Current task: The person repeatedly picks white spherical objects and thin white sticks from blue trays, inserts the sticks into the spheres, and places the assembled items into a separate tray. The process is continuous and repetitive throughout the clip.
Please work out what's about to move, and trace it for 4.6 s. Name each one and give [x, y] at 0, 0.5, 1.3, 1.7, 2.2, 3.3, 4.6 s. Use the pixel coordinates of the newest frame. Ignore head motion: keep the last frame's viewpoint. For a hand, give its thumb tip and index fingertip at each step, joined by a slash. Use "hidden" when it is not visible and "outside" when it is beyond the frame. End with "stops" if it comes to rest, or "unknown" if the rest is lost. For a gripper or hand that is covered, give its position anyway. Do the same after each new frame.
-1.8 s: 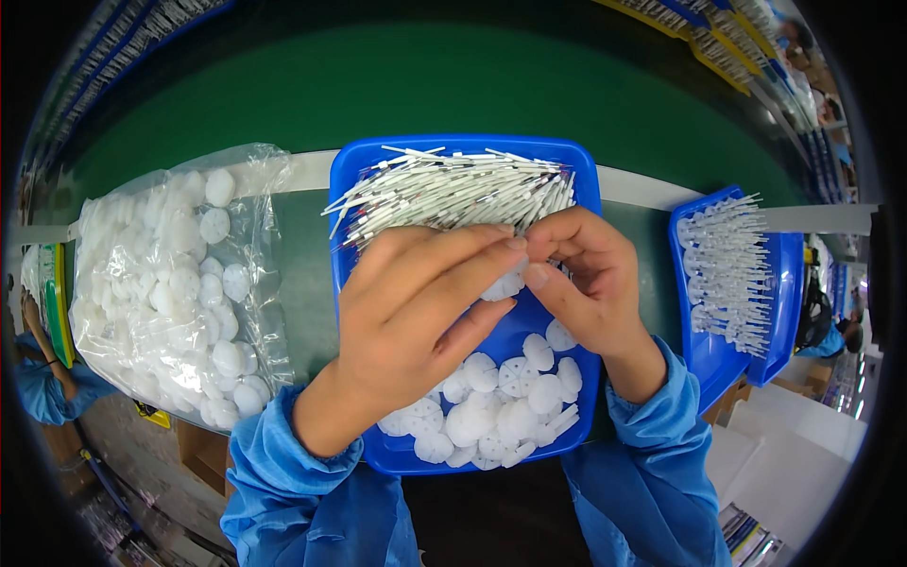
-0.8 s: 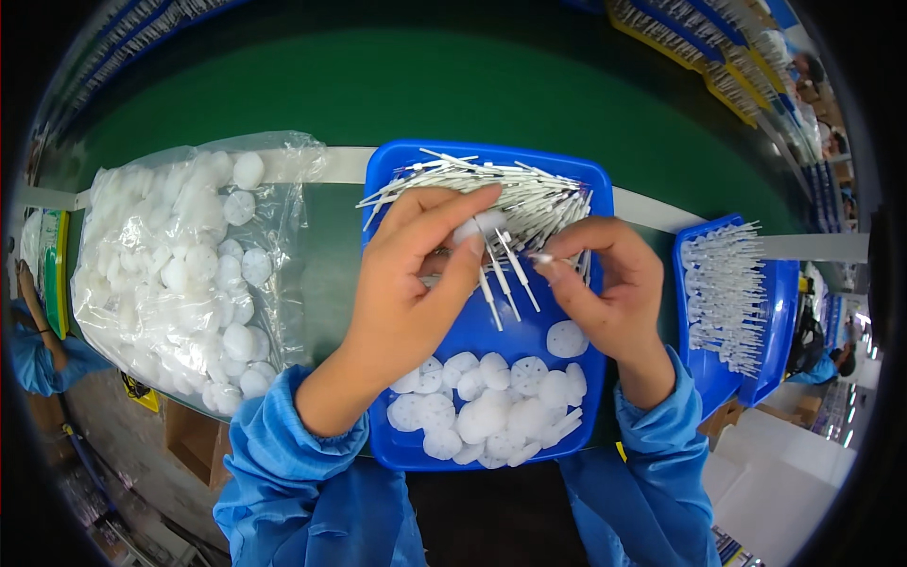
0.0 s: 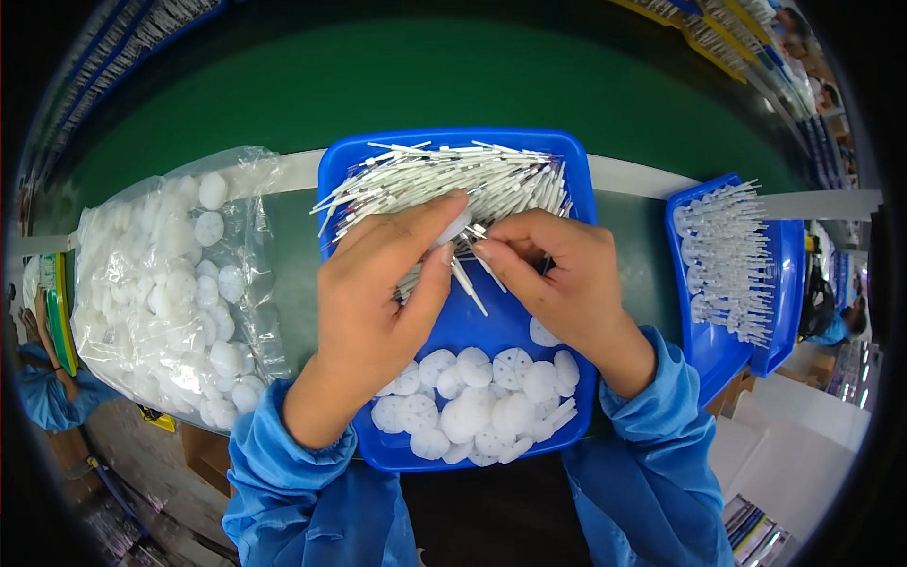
white perforated plastic disc: [452, 228] [458, 249] [478, 261] [479, 259] [373, 198] [438, 220] [461, 247]
left hand: [438, 251]/[458, 198] [443, 279]/[454, 225] [468, 282]/[483, 237] [470, 283]/[478, 241] [375, 222]/[384, 173] [421, 245]/[432, 202] [466, 280]/[458, 224]
right hand: [481, 249]/[488, 239] [474, 256]/[488, 242] [488, 273]/[486, 224] [501, 268]/[491, 228] [471, 309]/[463, 302] [492, 262]/[485, 235] [486, 261]/[494, 239]

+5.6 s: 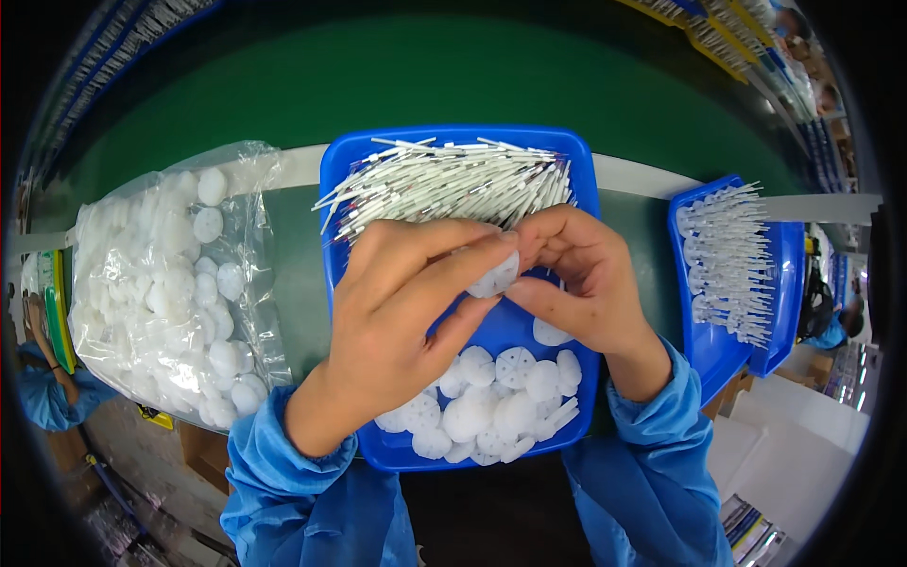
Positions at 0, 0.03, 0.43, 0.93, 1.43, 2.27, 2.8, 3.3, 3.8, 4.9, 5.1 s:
white perforated plastic disc: [495, 274] [498, 276] [486, 314] [480, 317] [714, 353] [736, 341] hidden hidden hidden hidden hidden
white perforated plastic disc: hidden hidden hidden hidden [528, 308] [528, 308] [542, 309] [495, 308] hidden [435, 205] [437, 205]
thin white stick with wire tip: hidden hidden hidden hidden hidden hidden hidden hidden [570, 290] [489, 221] [491, 217]
left hand: [467, 297]/[499, 243] [466, 298]/[501, 244] [449, 314]/[490, 272] [441, 315]/[455, 303] [378, 323]/[393, 308] [384, 323]/[399, 309] [515, 338]/[564, 325] [488, 331]/[500, 320] [494, 324]/[493, 302] [437, 226]/[447, 170] [437, 227]/[449, 176]
right hand: [508, 284]/[511, 251] [511, 286]/[516, 253] [522, 319]/[518, 301] [504, 320]/[509, 309] [719, 367]/[725, 362] [721, 365]/[724, 367] [605, 350]/[619, 344] [576, 309]/[585, 299] [579, 303]/[580, 284] [490, 233]/[493, 220] [493, 226]/[483, 218]

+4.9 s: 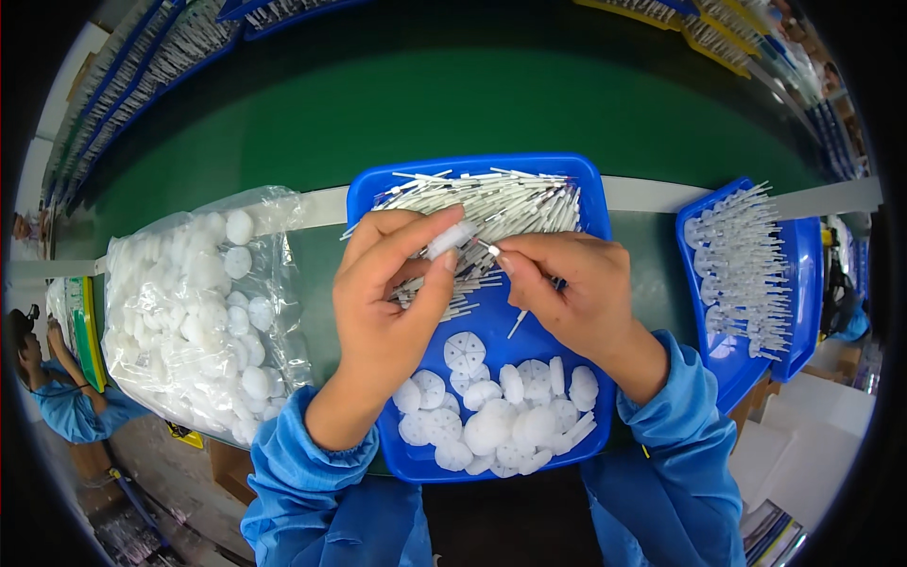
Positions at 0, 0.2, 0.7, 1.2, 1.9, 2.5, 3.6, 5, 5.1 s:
white perforated plastic disc: [449, 238] [451, 238] [441, 237] [454, 257] [454, 259] [454, 249] [472, 253] [462, 258] [448, 248]
thin white stick with wire tip: [497, 252] [499, 248] [492, 251] [496, 273] [484, 268] [517, 272] [526, 266] [503, 313] [486, 302]
left hand: [449, 260]/[454, 208] [449, 261]/[457, 213] [439, 255]/[443, 208] [459, 267]/[456, 229] [458, 269]/[451, 231] [453, 264]/[454, 218] [484, 285]/[472, 227] [462, 277]/[471, 235] [449, 265]/[454, 218]
right hand: [499, 264]/[501, 251] [501, 257]/[492, 250] [493, 264]/[486, 260] [488, 284]/[501, 263] [508, 277]/[503, 266] [505, 276]/[506, 257] [499, 265]/[509, 251] [542, 330]/[536, 319] [545, 329]/[541, 323]

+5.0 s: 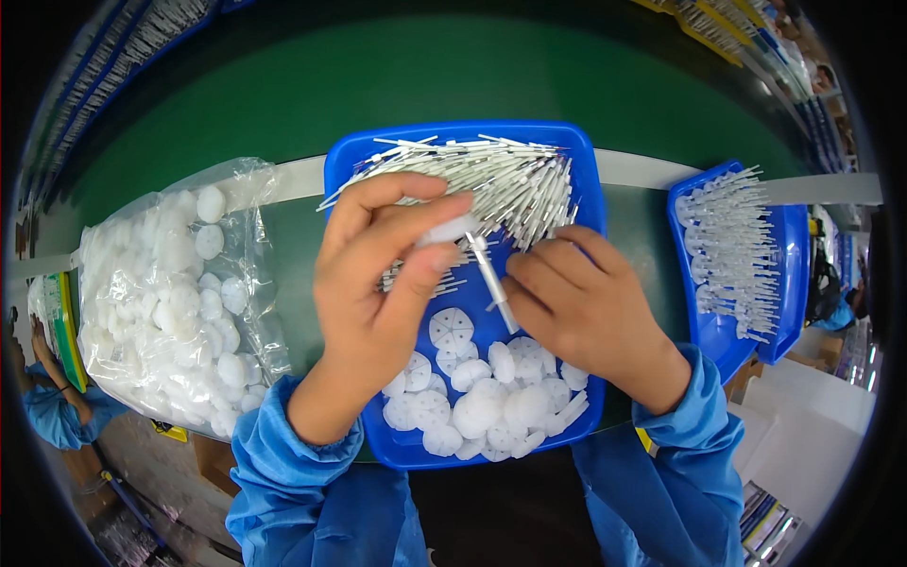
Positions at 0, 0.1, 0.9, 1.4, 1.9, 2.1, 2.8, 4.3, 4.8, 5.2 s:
white perforated plastic disc: [446, 230] [430, 219] [432, 209] [440, 218] [465, 233] [459, 237] [479, 239] [432, 214] [423, 207] [437, 214]
thin white stick with wire tip: [495, 286] [475, 275] [486, 250] [485, 258] hidden hidden hidden [460, 279] [462, 266] [466, 267]
thin white stick with wire tip: hidden hidden [491, 228] [493, 234] [483, 223] [474, 222] hidden [477, 270] [479, 251] [480, 255]
left hand: [449, 248]/[459, 202] [435, 235]/[441, 185] [435, 230]/[434, 179] [426, 242]/[441, 186] [437, 254]/[463, 202] [442, 263]/[455, 208] [467, 269]/[480, 211] [436, 229]/[436, 180] [432, 224]/[431, 173] [437, 234]/[451, 183]
right hand: [532, 306]/[525, 294] [534, 304]/[530, 298] [490, 244]/[485, 215] [486, 255]/[483, 228] [482, 234]/[492, 225] [475, 235]/[487, 226] [499, 244]/[497, 203] [487, 251]/[481, 222] [490, 250]/[483, 224] [480, 240]/[481, 224]

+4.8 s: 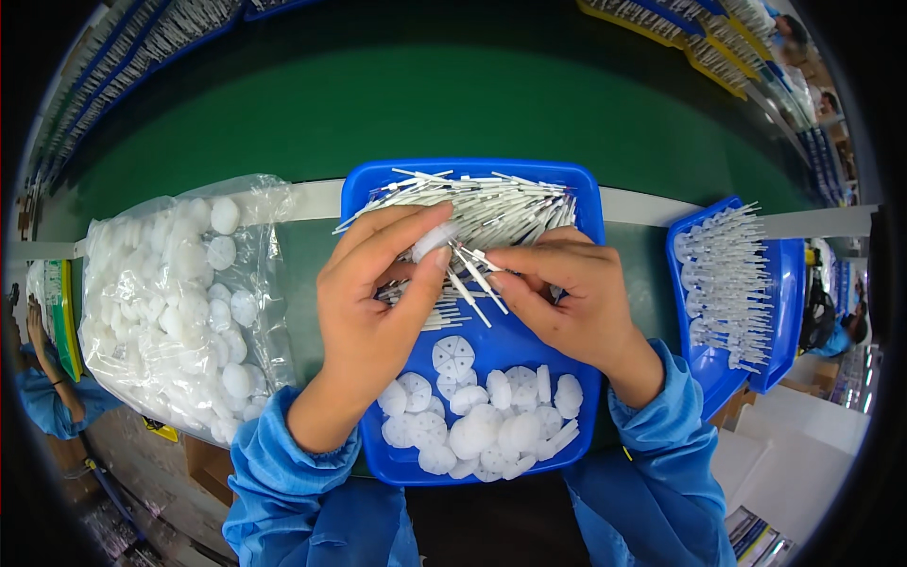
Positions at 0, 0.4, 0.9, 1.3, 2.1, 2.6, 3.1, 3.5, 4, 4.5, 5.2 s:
white perforated plastic disc: [435, 240] [448, 247] [459, 264] [474, 261] [488, 280] [496, 287] [426, 239] [436, 237] [436, 243] [464, 251] [468, 247]
thin white stick with wire tip: [486, 285] [487, 288] [493, 311] [511, 303] hidden hidden hidden hidden hidden hidden hidden
thin white stick with wire tip: hidden hidden hidden hidden hidden hidden hidden [526, 260] [492, 264] [492, 254] [507, 253]
left hand: [442, 256]/[445, 208] [446, 265]/[463, 219] [453, 288]/[464, 236] [480, 289]/[473, 225] [480, 302]/[497, 256] [487, 309]/[508, 256] [438, 267]/[440, 217] [417, 239]/[438, 202] [435, 257]/[445, 213] [452, 272]/[471, 226] [473, 280]/[464, 224]
right hand: [495, 283]/[490, 258] [487, 273]/[488, 257] [489, 266]/[499, 256] [499, 266]/[505, 245] [499, 289]/[495, 244] [508, 280]/[507, 252] [502, 289]/[503, 279] [536, 279]/[528, 255] [496, 278]/[494, 258] [485, 268]/[497, 255] [496, 259]/[500, 237]

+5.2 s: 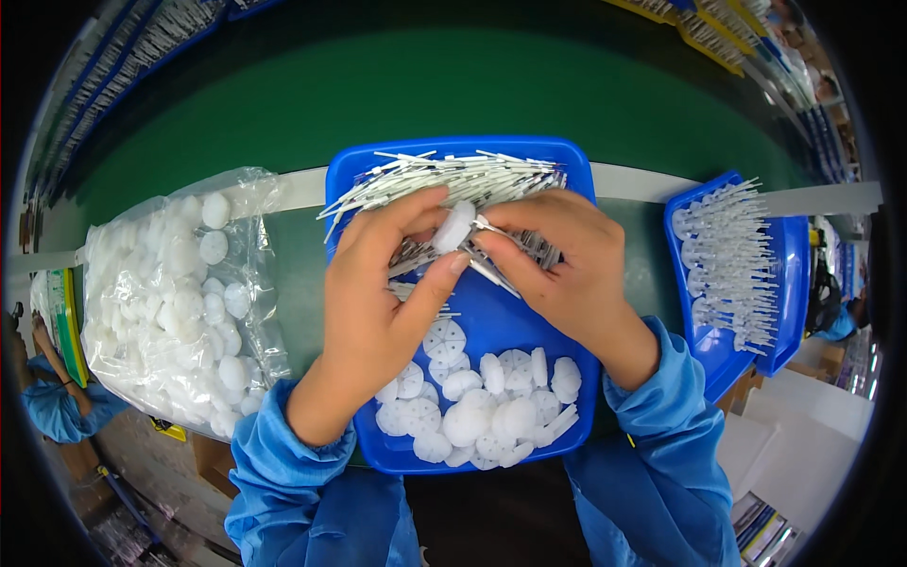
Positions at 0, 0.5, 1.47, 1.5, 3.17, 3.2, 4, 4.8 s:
white perforated plastic disc: [455, 227] [468, 247] [479, 258] [456, 248] [435, 214] [438, 215] [444, 237] [471, 246]
left hand: [462, 261]/[449, 203] [466, 271]/[473, 228] [464, 281]/[472, 225] [447, 268]/[449, 210] [426, 244]/[429, 199] [430, 245]/[433, 200] [439, 262]/[438, 225] [468, 279]/[464, 222]
right hand: [485, 238]/[487, 215] [482, 257]/[480, 210] [505, 243]/[501, 234] [505, 249]/[504, 240] [482, 246]/[479, 227] [480, 245]/[480, 227] [471, 251]/[480, 235] [489, 257]/[483, 212]

